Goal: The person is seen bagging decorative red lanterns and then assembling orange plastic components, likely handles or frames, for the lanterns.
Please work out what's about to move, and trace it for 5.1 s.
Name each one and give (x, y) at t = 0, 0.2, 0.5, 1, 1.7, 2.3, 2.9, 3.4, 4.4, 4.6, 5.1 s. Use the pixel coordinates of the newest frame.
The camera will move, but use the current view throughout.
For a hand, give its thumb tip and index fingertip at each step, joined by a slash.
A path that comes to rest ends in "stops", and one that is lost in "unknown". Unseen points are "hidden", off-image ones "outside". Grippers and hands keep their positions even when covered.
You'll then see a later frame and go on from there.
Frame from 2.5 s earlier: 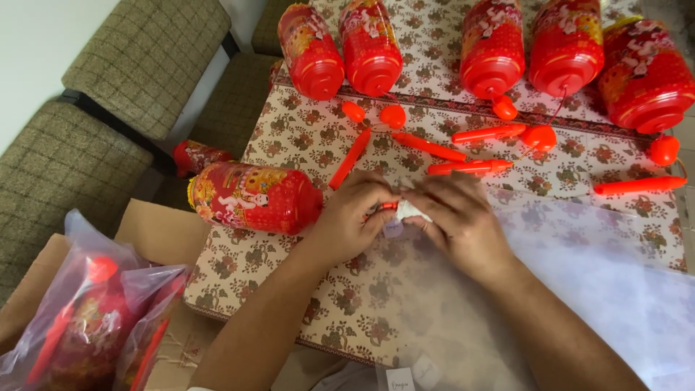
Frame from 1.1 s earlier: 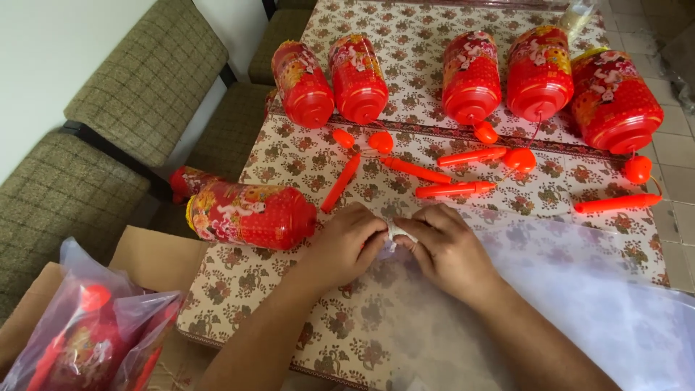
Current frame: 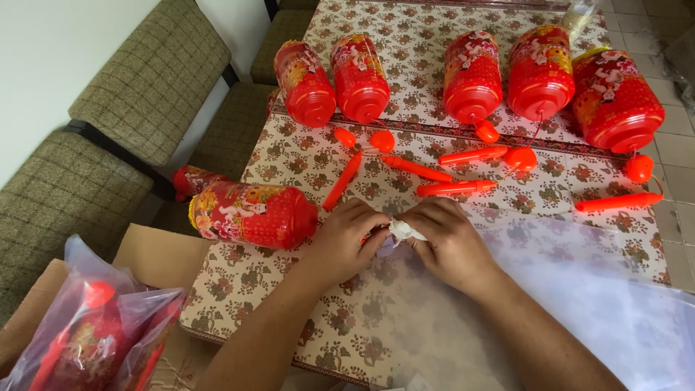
right hand: (399, 234)/(397, 222) (396, 236)/(395, 215) (396, 233)/(392, 210) (402, 229)/(388, 211) (396, 232)/(394, 215) (394, 236)/(393, 221) (394, 235)/(394, 218) (399, 236)/(395, 227) (399, 231)/(395, 216) (404, 227)/(395, 215) (397, 234)/(393, 207)

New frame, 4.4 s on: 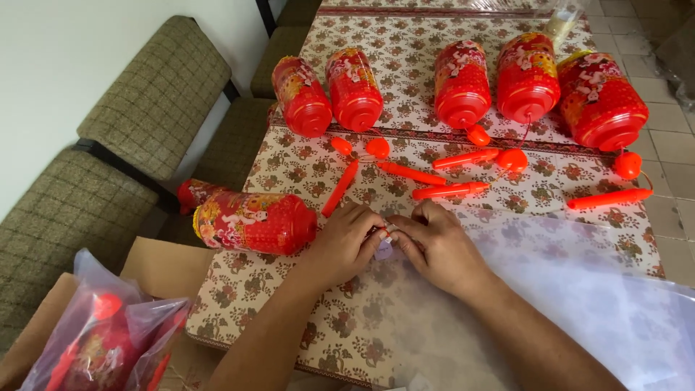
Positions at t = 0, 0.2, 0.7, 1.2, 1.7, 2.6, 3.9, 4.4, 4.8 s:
white tissue: (389, 236) (394, 235) (390, 224) (396, 226) (387, 227) (395, 231) (398, 234) (411, 224) (402, 232)
orange plastic lantern handle: hidden (385, 232) (387, 228) (385, 226) (382, 228) (378, 231) (370, 237) (421, 257) (404, 268)
red decorative lantern: (255, 223) (255, 223) (255, 223) (255, 223) (255, 223) (255, 223) (255, 223) (252, 217) (256, 203)
left hand: (380, 234)/(382, 230) (384, 232)/(382, 232) (377, 225)/(376, 226) (382, 230)/(384, 225) (379, 228)/(380, 231) (379, 230)/(380, 231) (380, 232)/(384, 230) (395, 254)/(387, 267) (409, 255)/(405, 260)
right hand: (394, 234)/(390, 220) (398, 230)/(390, 219) (392, 237)/(387, 211) (396, 234)/(388, 214) (394, 236)/(385, 226) (395, 233)/(393, 223) (388, 238)/(387, 224) (396, 222)/(394, 228) (387, 235)/(384, 239)

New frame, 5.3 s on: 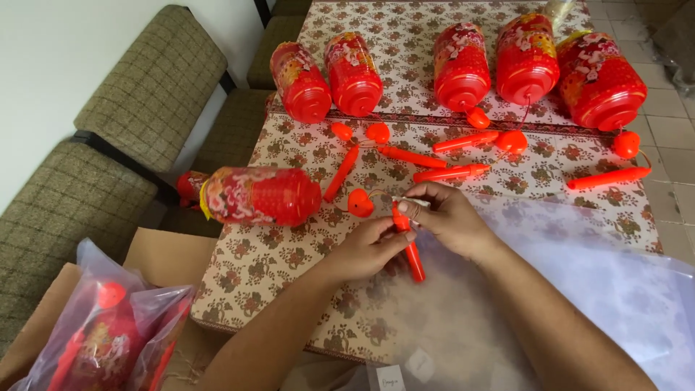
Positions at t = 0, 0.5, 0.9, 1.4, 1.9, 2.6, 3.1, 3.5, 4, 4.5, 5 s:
white tissue: (410, 203) (409, 215) (413, 222) (413, 216) (408, 210) (411, 196) (417, 199) (411, 190) (404, 189) (389, 180) (395, 181)
orange plastic lantern handle: (409, 243) (407, 241) (409, 242) (413, 244) (417, 239) (421, 224) (416, 227) (415, 219) (410, 210) (404, 210) (406, 217)
red decorative lantern: (261, 197) (265, 191) (265, 191) (265, 191) (265, 191) (265, 191) (265, 191) (270, 189) stops
left hand: (413, 236)/(415, 241) (408, 231)/(414, 241) (411, 230)/(416, 237) (422, 233)/(420, 239) (422, 235)/(414, 227) (418, 227)/(435, 223) (428, 221)/(418, 246) (419, 217)/(418, 226) (416, 211)/(410, 210) (408, 200)/(400, 211) (395, 201)/(394, 221)
right hand: (399, 206)/(402, 199) (404, 207)/(398, 206) (409, 220)/(404, 214) (404, 208)/(398, 214) (397, 203)/(393, 204) (405, 184)/(395, 191) (405, 191)/(391, 192) (404, 182)/(397, 181) (407, 185)/(401, 176) (390, 190)/(393, 175) (382, 193)/(392, 191)

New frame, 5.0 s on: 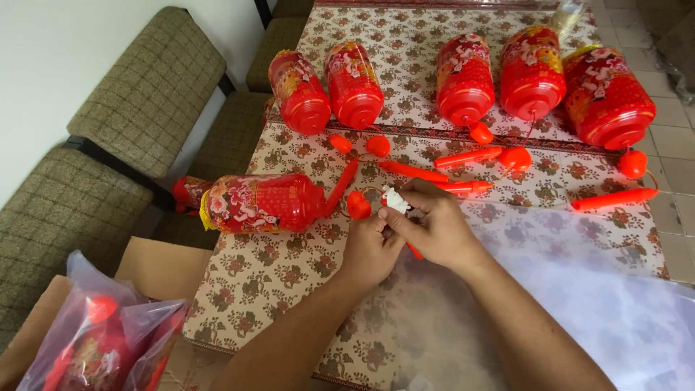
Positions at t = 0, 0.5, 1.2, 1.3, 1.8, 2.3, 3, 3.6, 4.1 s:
white tissue: (395, 201) (400, 200) (397, 195) (393, 195) (400, 193) (398, 202) (403, 213) (410, 227) (407, 229)
orange plastic lantern handle: (406, 237) (404, 235) (399, 223) (398, 225) (403, 222) (397, 222) (393, 221) (378, 228) (375, 228)
red decorative lantern: (264, 203) (264, 203) (264, 203) (264, 203) (263, 202) (266, 200) (263, 210) (262, 224) (262, 223)
left hand: (395, 219)/(394, 240) (400, 220)/(392, 237) (409, 218)/(399, 228) (402, 219)/(398, 228) (406, 222)/(408, 217) (397, 216)/(396, 229) (409, 229)/(397, 245) (398, 232)/(399, 222) (391, 231)/(393, 228)
right hand: (382, 213)/(392, 211) (385, 210)/(398, 194) (399, 189)/(401, 178) (387, 206)/(390, 184) (393, 202)/(383, 196) (382, 209)/(387, 218) (400, 228)/(391, 202) (408, 236)/(405, 218) (406, 240)/(399, 225)

